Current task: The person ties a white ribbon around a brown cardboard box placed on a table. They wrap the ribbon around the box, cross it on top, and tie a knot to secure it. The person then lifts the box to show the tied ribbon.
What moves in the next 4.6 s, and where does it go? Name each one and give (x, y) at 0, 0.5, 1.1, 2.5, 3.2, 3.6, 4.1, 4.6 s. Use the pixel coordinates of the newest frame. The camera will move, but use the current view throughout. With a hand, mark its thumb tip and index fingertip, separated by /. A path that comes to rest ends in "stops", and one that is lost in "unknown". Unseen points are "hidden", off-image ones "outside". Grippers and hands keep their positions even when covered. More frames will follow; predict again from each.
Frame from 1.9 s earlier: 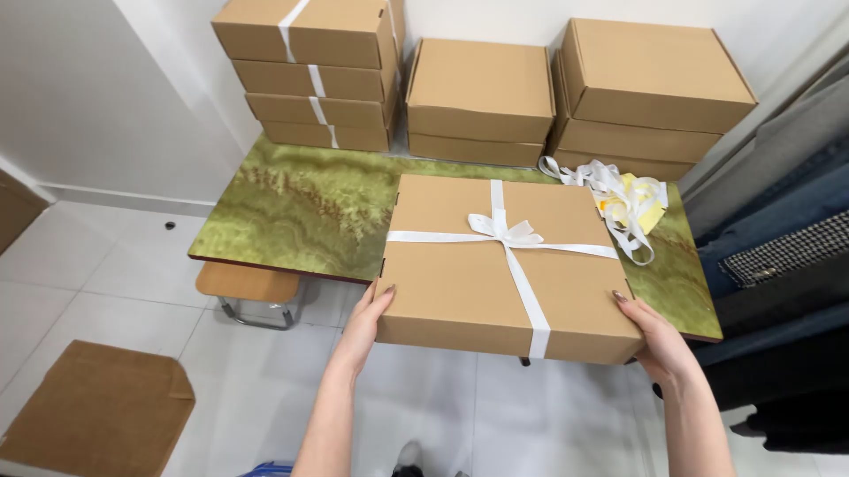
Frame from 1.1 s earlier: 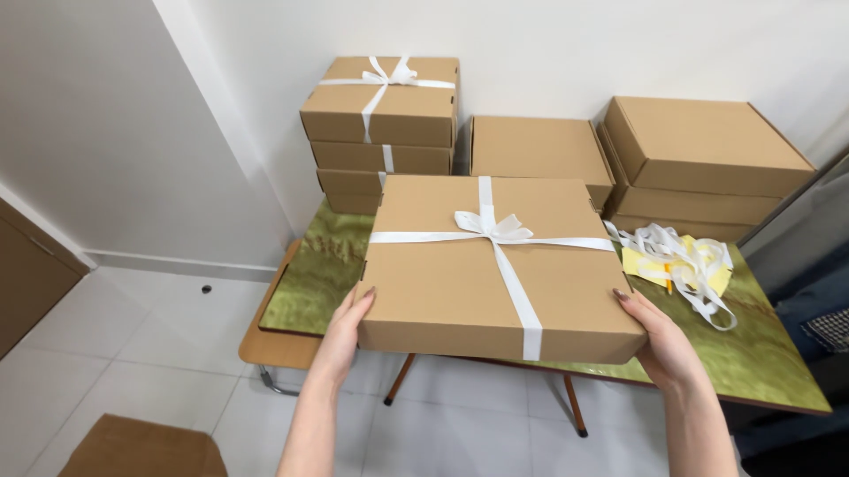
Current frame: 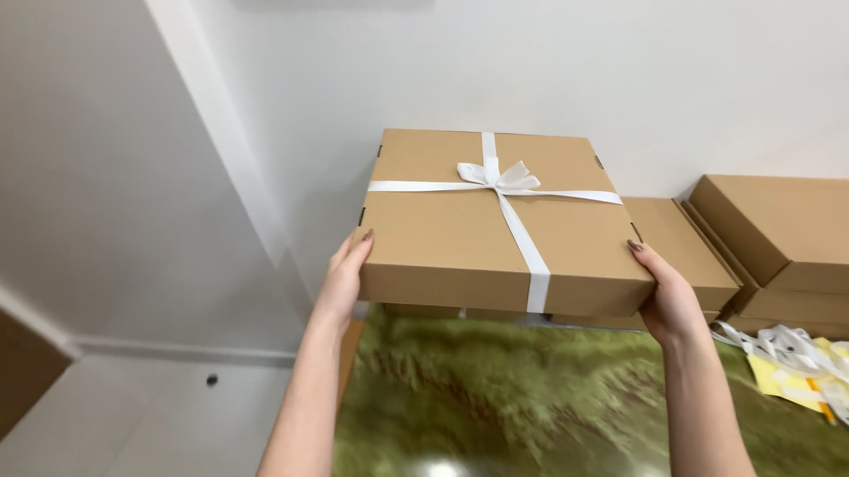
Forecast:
cardboard box with white ribbon bow: (497, 216) (477, 169) (472, 172) (474, 214) stops
left hand: (378, 231)/(367, 226) (374, 111)/(368, 123) (374, 144)/(358, 143) (445, 348)/(426, 319) (485, 456)/(463, 424) outside/(542, 446) outside (732, 461)/(699, 427)
right hand: (633, 247)/(630, 239) (550, 142)/(557, 144) (530, 152)/(555, 142) (473, 360)/(488, 334) (510, 471)/(518, 442) outside outside outside/(845, 464)

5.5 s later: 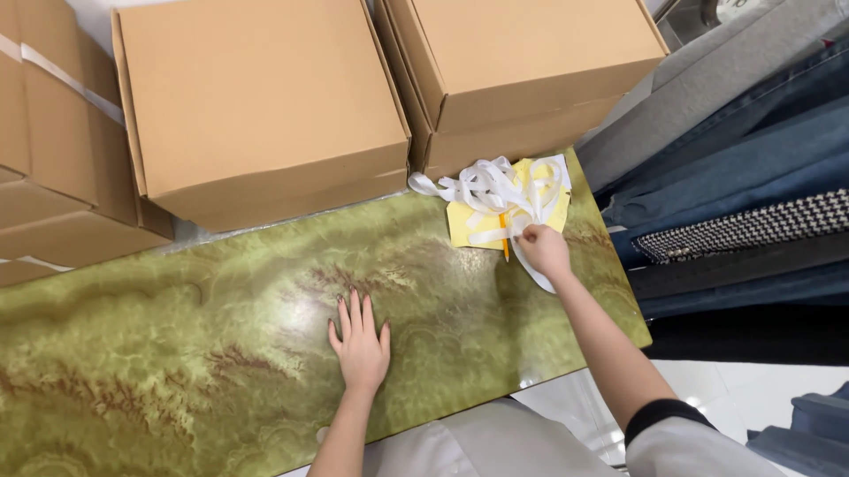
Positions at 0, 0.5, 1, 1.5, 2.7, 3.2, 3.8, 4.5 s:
long white ribbon: (528, 219) (554, 216) (498, 225) (405, 211) (366, 286) (366, 290) (273, 278) (278, 309)
left hand: (387, 325)/(367, 299) (471, 260)/(446, 217) (449, 217)/(460, 234) (228, 227)/(240, 246) (427, 296)/(430, 307) (407, 280)/(407, 276) outside (346, 311)/(344, 275)
right hand: (517, 240)/(520, 239) (566, 190)/(560, 197) (531, 225)/(528, 228) (583, 194)/(579, 196) (500, 263)/(498, 264) (505, 283)/(504, 283) (483, 266)/(491, 272) (482, 263)/(481, 268)

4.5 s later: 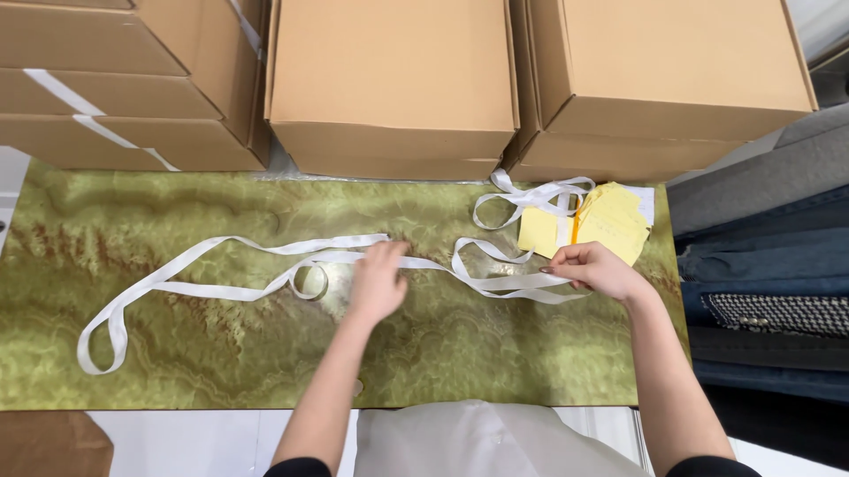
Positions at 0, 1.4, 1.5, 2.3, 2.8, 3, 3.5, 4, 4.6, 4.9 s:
long white ribbon: (345, 257) (362, 265) (363, 259) (383, 258) (391, 254) (393, 258) (382, 259) (383, 257) (396, 268) (405, 275)
white ribbon: (528, 199) (528, 199) (528, 199) (528, 199) (528, 199) (528, 199) (605, 182) (569, 191) stops
left hand: (401, 279)/(409, 245) (181, 211)/(130, 229) (234, 196)/(171, 204) (424, 255)/(422, 257) (386, 263)/(386, 267) (386, 266)/(387, 271) (376, 267)/(376, 271) (378, 263)/(378, 269) (385, 272)/(384, 281) (398, 281)/(399, 283)
right hand: (551, 271)/(548, 275) (550, 218)/(550, 230) (563, 217)/(568, 232) (588, 246)/(585, 241) (536, 258)/(539, 238) (504, 245)/(503, 222) (663, 178)/(663, 173) (521, 271)/(535, 264) (733, 219)/(735, 228) (657, 250)/(665, 240)

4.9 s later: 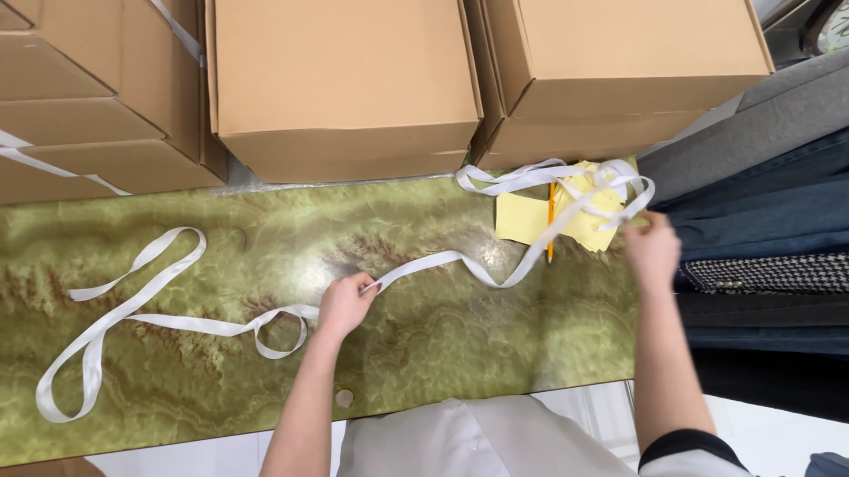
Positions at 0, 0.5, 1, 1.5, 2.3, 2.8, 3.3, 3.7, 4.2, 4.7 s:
long white ribbon: (382, 282) (382, 285) (377, 293) (356, 295) (361, 285) (337, 278) (322, 279) (319, 271) stops
left hand: (375, 289)/(377, 291) (375, 294)/(377, 295) (347, 304)/(347, 303) (288, 313)/(290, 309) (244, 318)/(247, 310) (214, 299)/(215, 297) (219, 291)/(200, 279) (297, 313)/(279, 279) (298, 301)/(279, 274) (211, 157)/(187, 143)
right hand: (631, 229)/(638, 218) (460, 280)/(462, 256) (497, 268)/(491, 267) (528, 257)/(518, 265) (551, 250)/(547, 255) (547, 259)/(546, 267) (535, 252)/(551, 240) (407, 290)/(418, 261) (409, 282)/(423, 250) (469, 131)/(488, 125)

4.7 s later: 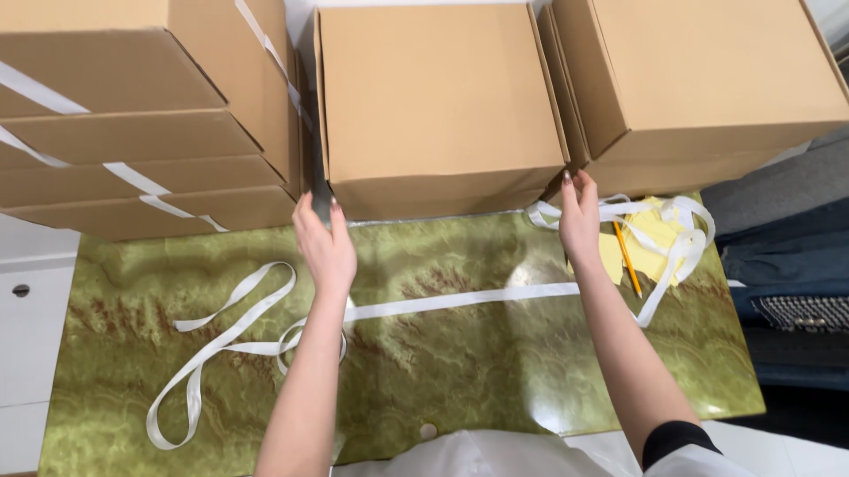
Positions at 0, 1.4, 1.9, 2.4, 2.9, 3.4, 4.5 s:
plain brown cardboard box: (440, 99) (448, 159) (465, 242) (504, 350) (482, 360) (456, 351) (456, 351)
long white ribbon: (418, 305) (418, 305) (418, 305) (418, 305) (418, 305) (418, 305) (272, 379)
left hand: (334, 204)/(309, 192) (342, 200)/(336, 214) (352, 305)/(340, 296) (400, 448)/(379, 419) (383, 444)/(366, 420) (300, 387)/(293, 399) (268, 366)/(274, 371)
right hand: (565, 178)/(579, 171) (559, 197)/(559, 194) (607, 294)/(604, 283) (637, 396)/(631, 371) (603, 393)/(600, 369) (583, 371)/(596, 342) (286, 401)/(268, 371)

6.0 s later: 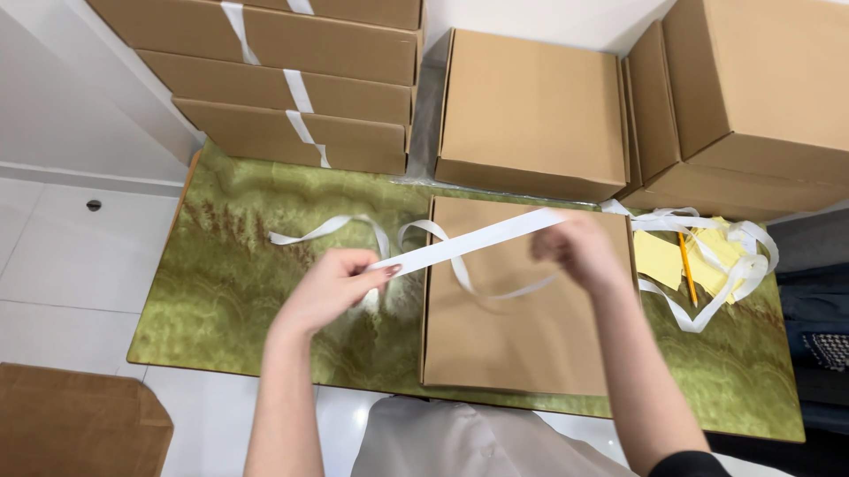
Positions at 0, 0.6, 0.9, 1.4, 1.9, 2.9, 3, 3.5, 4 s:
long white ribbon: (451, 248) (520, 256) (563, 266) (616, 280) (670, 286) (605, 267) (611, 264) (645, 248) (649, 238)
left hand: (390, 275)/(382, 290) (460, 242)/(458, 251) (575, 267)/(573, 275) (529, 264)/(535, 236) (664, 313)/(661, 306) (641, 271)/(635, 281) (640, 267)/(638, 275) (646, 233)/(660, 245) (648, 215)/(656, 225)
right hand: (543, 230)/(544, 247) (626, 298)/(656, 255) (534, 300)/(532, 273) (845, 251)/(818, 288) outside (669, 323)/(671, 330) (689, 321)/(686, 326) outside outside

